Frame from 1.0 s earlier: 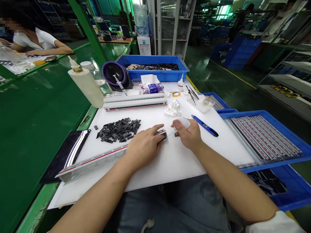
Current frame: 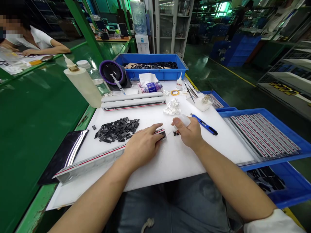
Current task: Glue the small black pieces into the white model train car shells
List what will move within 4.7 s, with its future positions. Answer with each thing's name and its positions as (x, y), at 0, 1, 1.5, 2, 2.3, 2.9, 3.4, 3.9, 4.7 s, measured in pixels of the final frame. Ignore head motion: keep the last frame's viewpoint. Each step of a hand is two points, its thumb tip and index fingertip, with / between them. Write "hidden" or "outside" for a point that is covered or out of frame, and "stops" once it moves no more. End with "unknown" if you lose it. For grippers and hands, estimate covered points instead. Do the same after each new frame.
small white glue squeeze bottle: (182, 121) (204, 100) (189, 109) (184, 112) stops
thin applicator stick: hidden hidden hidden (207, 95) (206, 95) (228, 105) (169, 134) (167, 134) (217, 88)
left hand: (160, 140)/(163, 139) (159, 140)/(163, 139) (158, 140)/(162, 139) (157, 139)/(162, 140) (155, 140)/(161, 141) (157, 140)/(162, 141) (158, 140)/(162, 140) (157, 140)/(163, 139) (155, 140)/(159, 144)
right hand: (173, 119)/(173, 127) (203, 101)/(203, 96) (181, 116)/(183, 106) (208, 90)/(210, 92) (207, 92)/(208, 92) (238, 93)/(235, 99) (175, 128)/(178, 135) (172, 129)/(173, 133) (220, 83)/(219, 86)

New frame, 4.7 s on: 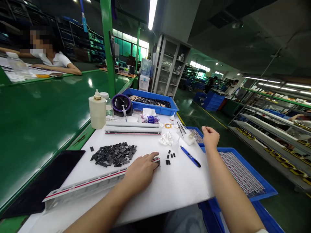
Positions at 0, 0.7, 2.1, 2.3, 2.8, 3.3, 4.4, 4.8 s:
white train car shell with red stripe: (108, 181) (111, 176) (146, 182) (153, 182) (155, 180) (151, 174) (157, 175) (158, 174)
small white glue squeeze bottle: (176, 142) (176, 142) (176, 142) (176, 142) (176, 142) (181, 143) (145, 170) (141, 170)
small black rectangular piece: (169, 162) (170, 162) hidden (119, 194) hidden hidden hidden hidden
left hand: (152, 167)/(154, 172) (157, 164)/(159, 163) (111, 205)/(127, 180) (105, 200)/(119, 172) (108, 195)/(116, 190) (115, 187)/(116, 185) (131, 184)/(125, 183) (130, 184)/(123, 185)
right hand: (202, 127)/(202, 128) (173, 162)/(169, 160) (192, 162)/(190, 162) (127, 198)/(119, 202) (150, 177)/(143, 175) (175, 146)/(178, 143) (133, 171)/(131, 177) (130, 170)/(131, 180)

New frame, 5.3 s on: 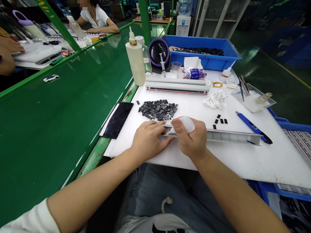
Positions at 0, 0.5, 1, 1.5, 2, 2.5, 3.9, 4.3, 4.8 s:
small white glue squeeze bottle: (185, 125) (185, 125) (187, 124) (187, 124) (282, 86) (244, 95) (230, 104) stops
thin applicator stick: hidden hidden hidden hidden hidden hidden outside (183, 131) (171, 134)
right hand: (174, 121)/(177, 133) (174, 120)/(179, 134) (175, 120)/(180, 134) (176, 119)/(176, 130) (285, 83)/(268, 83) (233, 101)/(238, 96) outside (197, 127)/(196, 128) (182, 131)/(179, 134)

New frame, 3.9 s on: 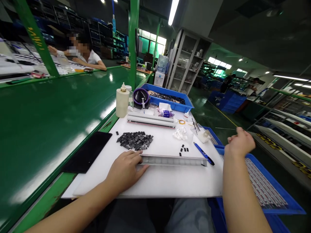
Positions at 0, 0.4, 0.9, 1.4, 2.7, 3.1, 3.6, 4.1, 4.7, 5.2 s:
white train car shell with red stripe: (169, 161) (169, 163) (170, 163) (169, 162) (168, 164) (167, 165) (167, 163) (165, 126) (142, 164) (141, 161)
thin applicator stick: (227, 128) (159, 158) (150, 161) (219, 121) hidden hidden hidden hidden hidden hidden
small black rectangular piece: (180, 154) (180, 154) (180, 154) (180, 154) (180, 154) (180, 154) (180, 154) (180, 154) (181, 151) (177, 161)
left hand: (147, 164)/(140, 165) (149, 166)/(141, 166) (149, 167)/(141, 167) (148, 164)/(139, 165) (145, 168)/(141, 164) (139, 167)/(140, 165) (140, 163)/(138, 165) (183, 148)/(169, 126) (154, 167)/(162, 153) (164, 162)/(170, 152)
right hand: (236, 128)/(235, 130) (168, 154)/(167, 156) (157, 158)/(156, 161) (225, 124)/(225, 125) (190, 170)/(191, 160) (191, 172)/(191, 160) (191, 171)/(191, 160) (170, 162)/(172, 151) (181, 154)/(179, 152) (182, 164)/(178, 165)

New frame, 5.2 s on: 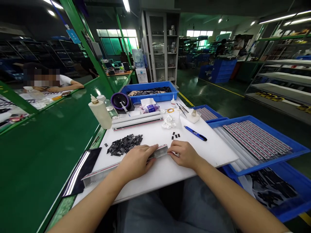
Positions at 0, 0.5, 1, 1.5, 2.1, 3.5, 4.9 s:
white train car shell with red stripe: (129, 166) (124, 166) (122, 164) stops
small white glue squeeze bottle: (179, 124) (179, 124) (178, 122) (185, 120) (176, 129) (170, 131) (171, 130)
small black rectangular piece: (167, 152) (161, 150) (160, 147) stops
left hand: (153, 158)/(158, 146) (147, 158)/(156, 152) (152, 154)/(159, 150) (157, 150)/(160, 148) stops
right hand: (170, 153)/(167, 156) (174, 145)/(171, 144) (175, 125)/(174, 120) (184, 116)/(180, 113) (169, 129)/(170, 136) (164, 131)/(167, 141) (166, 130)/(170, 140)

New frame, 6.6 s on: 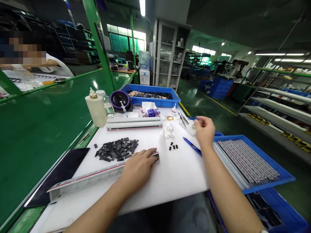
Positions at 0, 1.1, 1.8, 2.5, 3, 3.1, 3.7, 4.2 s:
white train car shell with red stripe: (109, 175) (109, 174) (108, 174) (109, 174) (109, 174) (108, 173) (114, 169) (115, 169)
thin applicator stick: (195, 121) (164, 157) (163, 158) (191, 135) (200, 113) (196, 120) hidden hidden
right hand: (196, 121)/(197, 118) (170, 152)/(172, 157) (167, 154)/(168, 157) (200, 129)/(201, 133) (204, 113)/(204, 115) (199, 115)/(200, 117) (178, 136)/(175, 136) (173, 143)/(173, 143)

